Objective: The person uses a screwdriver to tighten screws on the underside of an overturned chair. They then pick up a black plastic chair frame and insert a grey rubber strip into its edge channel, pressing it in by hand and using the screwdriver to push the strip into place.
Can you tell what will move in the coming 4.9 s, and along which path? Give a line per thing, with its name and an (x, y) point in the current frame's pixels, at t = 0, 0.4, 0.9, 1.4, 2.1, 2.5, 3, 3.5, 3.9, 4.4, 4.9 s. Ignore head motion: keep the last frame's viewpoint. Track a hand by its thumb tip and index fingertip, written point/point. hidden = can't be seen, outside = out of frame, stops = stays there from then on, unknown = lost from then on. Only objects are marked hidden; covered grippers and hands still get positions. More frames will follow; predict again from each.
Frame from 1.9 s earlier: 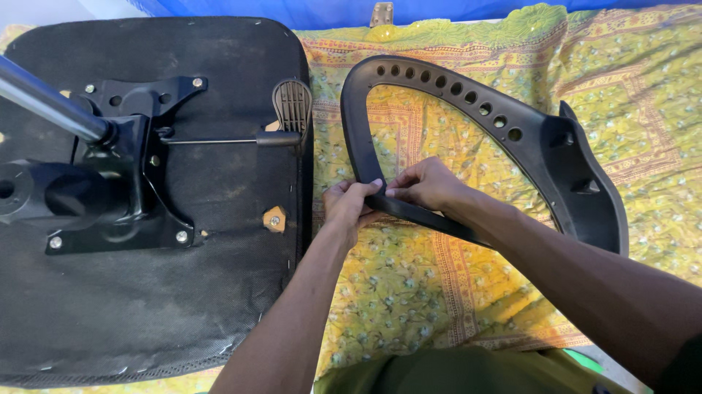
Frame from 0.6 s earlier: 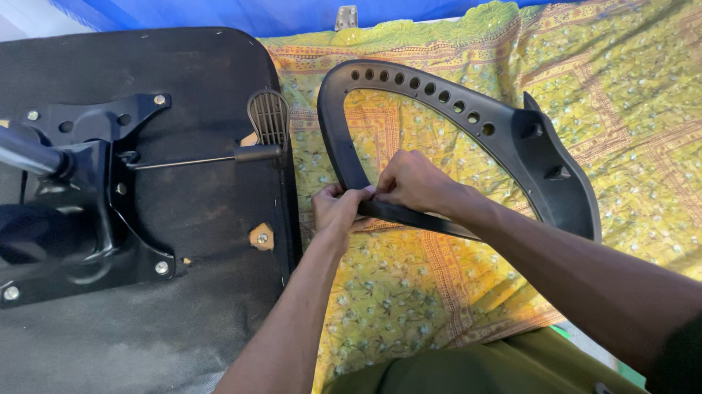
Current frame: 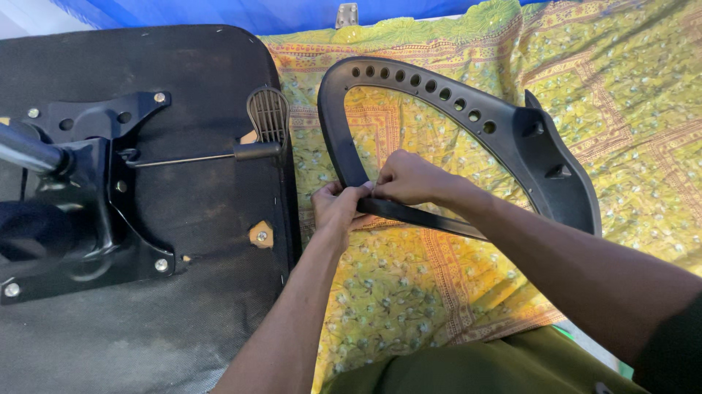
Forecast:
right hand: (375, 193)/(384, 190) (382, 194)/(382, 193) (382, 195)/(384, 194) (386, 197)/(383, 196) (391, 197)/(386, 191) (385, 194)/(385, 187) (386, 194)/(386, 190) (376, 191)/(391, 186) (384, 192)/(387, 188) stops

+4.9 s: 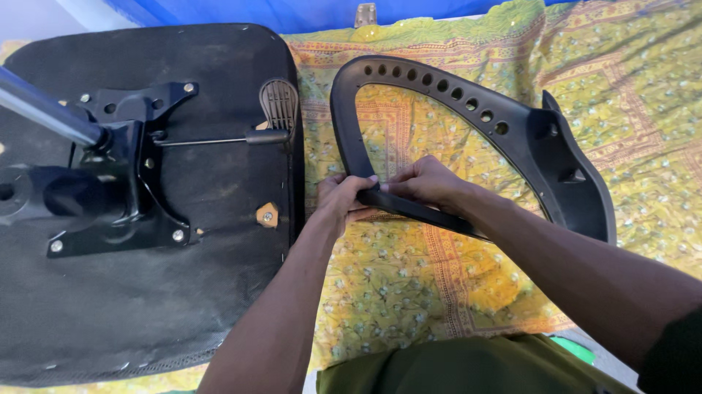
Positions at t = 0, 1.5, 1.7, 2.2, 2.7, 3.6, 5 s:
black plastic loop armrest frame: (500, 113) (504, 112) (506, 114) (505, 114) (505, 112) (504, 111) (503, 93)
black-handled screwdriver: hidden (636, 5) (516, 59) (458, 143) (452, 148) (451, 147) (426, 137)
right hand: (386, 189)/(390, 191) (588, 27)/(602, 9) (516, 64)/(524, 40) (454, 161)/(451, 140) (446, 165)/(447, 147) (445, 164)/(445, 145) (411, 151)/(426, 112)

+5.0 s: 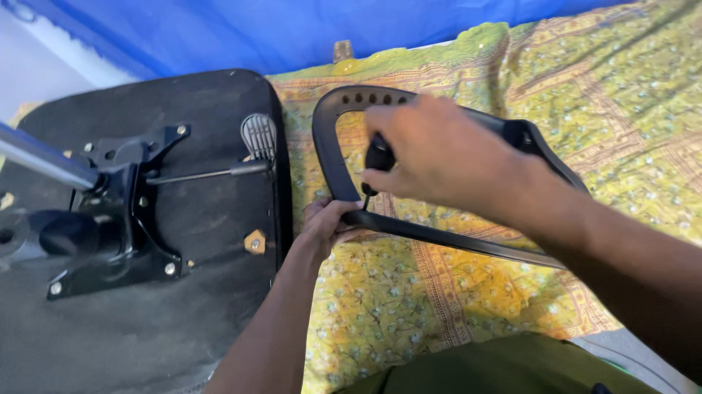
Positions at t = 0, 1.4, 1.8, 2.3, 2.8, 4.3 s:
black plastic loop armrest frame: (466, 115) (501, 119) (501, 118) (497, 122) (478, 123) (480, 124)
black-handled screwdriver: (377, 162) hidden (402, 163) (404, 157) (436, 141) (396, 180)
left hand: (359, 204)/(351, 203) (364, 195)/(364, 197) (369, 205)/(359, 202) (362, 201)/(357, 205) (357, 202)/(325, 198) (359, 188)/(353, 168)
right hand: (364, 176)/(376, 140) (357, 190)/(375, 174) (394, 174)/(405, 159) (387, 166)/(406, 161) (428, 122)/(431, 129) (385, 171)/(392, 163)

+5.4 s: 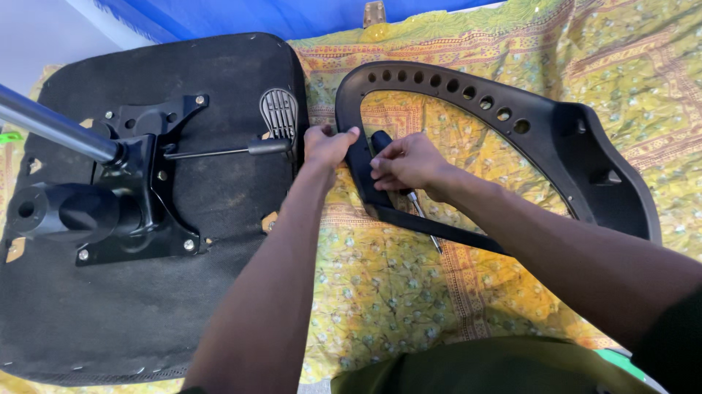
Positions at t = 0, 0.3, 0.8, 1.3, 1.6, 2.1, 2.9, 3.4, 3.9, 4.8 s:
black-handled screwdriver: (406, 184) (406, 184) (406, 184) (406, 184) (403, 169) (397, 67) (392, 85) (400, 83) (401, 84) (392, 96)
left hand: (356, 130)/(339, 128) (355, 132)/(343, 125) (357, 132)/(342, 123) (352, 133)/(329, 131) (349, 145)/(334, 132) (387, 130)/(388, 118) (376, 129)/(377, 120) (364, 157)/(366, 151) stops
right hand: (376, 160)/(377, 165) (378, 148)/(377, 152) (368, 146)/(371, 151) (369, 146)/(375, 152) (388, 154)/(405, 149) (389, 59)/(410, 15) (383, 81)/(409, 37) (392, 75)/(420, 34) (392, 75)/(424, 35) (385, 98)/(400, 50)

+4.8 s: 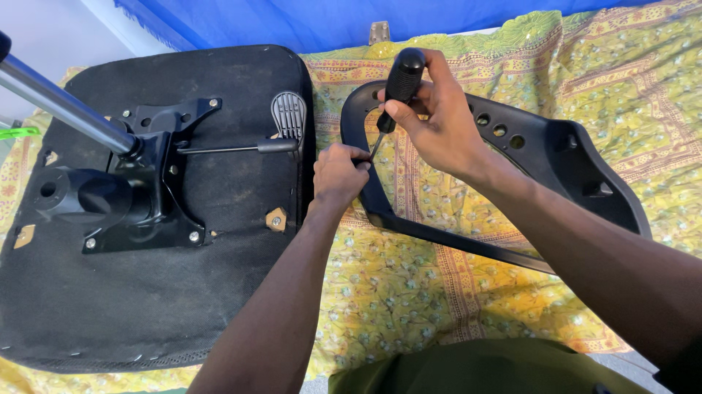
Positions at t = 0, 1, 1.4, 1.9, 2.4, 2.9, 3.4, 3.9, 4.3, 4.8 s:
black-handled screwdriver: (395, 103) (400, 101) (394, 100) (388, 106) (378, 99) (382, 102) (383, 105) (387, 97) (379, 98) (373, 103)
left hand: (367, 167)/(367, 156) (392, 141)/(391, 124) (403, 129)/(399, 114) (398, 127)/(400, 120) (388, 120)/(377, 116) (401, 122)/(386, 119) (405, 122)/(396, 104) (408, 120)/(402, 102) (402, 122)/(395, 114) (388, 128)/(385, 123)
right hand: (388, 106)/(404, 64) (388, 116)/(394, 64) (391, 116)/(381, 77) (366, 111)/(384, 79) (358, 110)/(394, 70) (385, 115)/(374, 77) (390, 119)/(369, 79) (376, 113)/(382, 68) (366, 111)/(401, 81) (366, 122)/(368, 87)

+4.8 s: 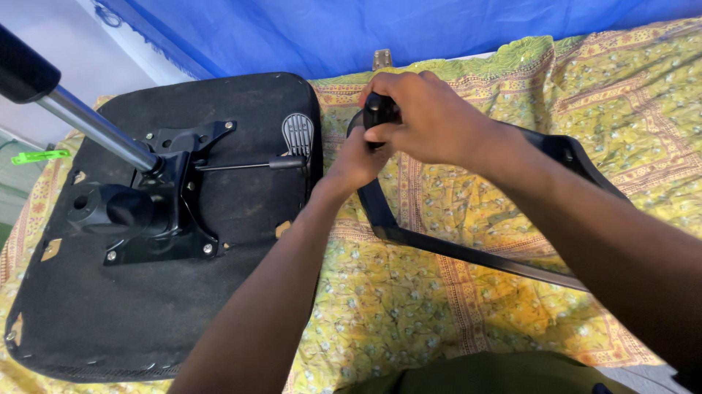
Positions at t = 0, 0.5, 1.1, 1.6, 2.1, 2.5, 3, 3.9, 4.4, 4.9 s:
black-handled screwdriver: (376, 120) (381, 117) (394, 117) (381, 115) (393, 115) (452, 83) (407, 170) (415, 157) (420, 149) (407, 108)
left hand: (392, 145)/(389, 141) (393, 136)/(390, 133) (400, 140)/(396, 139) (393, 140)/(388, 143) (408, 138)/(404, 141) (373, 163)/(353, 142) (367, 162)/(361, 166) (373, 173)/(363, 167) (385, 178)/(372, 150) (403, 148)/(402, 139)
right hand: (370, 138)/(372, 106) (362, 135)/(364, 95) (372, 134)/(397, 100) (362, 134)/(379, 94) (382, 136)/(374, 101) (428, 67)/(444, 62) (400, 192)/(406, 169) (385, 176)/(387, 179) (416, 168)/(425, 145) (390, 112)/(408, 80)

